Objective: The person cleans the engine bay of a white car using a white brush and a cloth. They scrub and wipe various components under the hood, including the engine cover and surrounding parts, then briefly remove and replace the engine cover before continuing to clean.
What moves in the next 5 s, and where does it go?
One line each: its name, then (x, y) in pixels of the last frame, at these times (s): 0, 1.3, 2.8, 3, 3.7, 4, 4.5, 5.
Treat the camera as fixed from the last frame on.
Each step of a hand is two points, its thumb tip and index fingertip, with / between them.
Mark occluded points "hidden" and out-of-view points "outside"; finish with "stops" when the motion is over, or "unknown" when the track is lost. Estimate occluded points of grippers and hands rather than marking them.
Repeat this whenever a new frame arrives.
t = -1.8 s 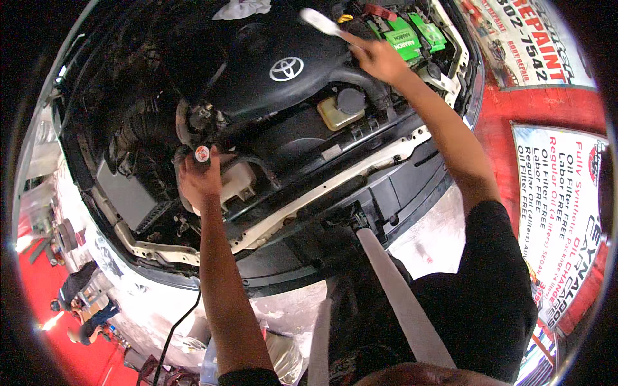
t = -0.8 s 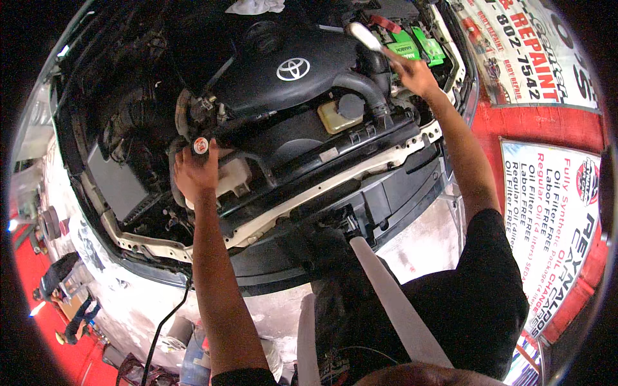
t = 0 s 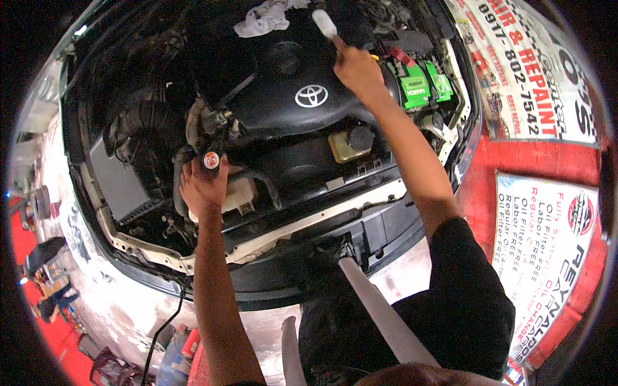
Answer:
white scrub brush: (330, 32) (324, 19) outside outside (254, 32) (264, 17) (259, 46) (266, 93)
right hand: (340, 58)/(336, 41) (341, 38)/(334, 20) outside outside (272, 45)/(265, 28) (263, 28)/(260, 17) (269, 74)/(265, 53) (278, 115)/(273, 91)

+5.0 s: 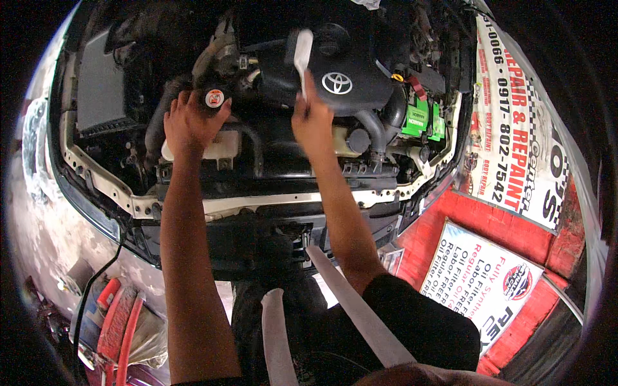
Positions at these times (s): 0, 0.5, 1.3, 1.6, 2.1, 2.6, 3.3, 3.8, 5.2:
white scrub brush: (303, 60) (285, 64) (303, 44) (297, 46) (281, 52) (259, 50) (290, 48) (306, 37) outside
right hand: (303, 86)/(310, 62) (293, 93)/(304, 66) (288, 89)/(296, 59) (285, 90)/(298, 59) (276, 94)/(283, 65) (274, 91)/(286, 63) (273, 95)/(285, 69) (307, 70)/(312, 47) outside

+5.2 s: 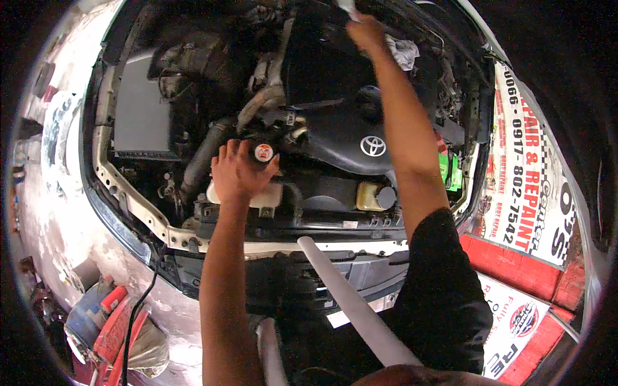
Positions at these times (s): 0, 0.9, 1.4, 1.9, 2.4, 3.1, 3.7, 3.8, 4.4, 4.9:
white scrub brush: (350, 9) (332, 24) (312, 23) (280, 34) (425, 108) (360, 74) (332, 97) (339, 110) (425, 132) (369, 243)
right hand: (357, 25)/(357, 13) (335, 55)/(333, 46) (313, 56)/(313, 53) (300, 55)/(298, 50) (407, 124)/(411, 119) (369, 106)/(372, 98) (350, 131)/(349, 117) (351, 145)/(353, 124) (413, 159)/(423, 147) (361, 261)/(355, 267)

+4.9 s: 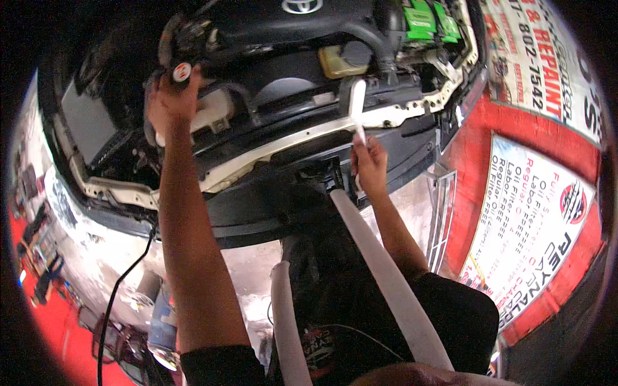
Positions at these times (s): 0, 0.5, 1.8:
white scrub brush: (357, 112) (367, 138) (390, 144)
right hand: (355, 137)/(352, 146) (364, 157)/(361, 166) (381, 160)/(374, 170)

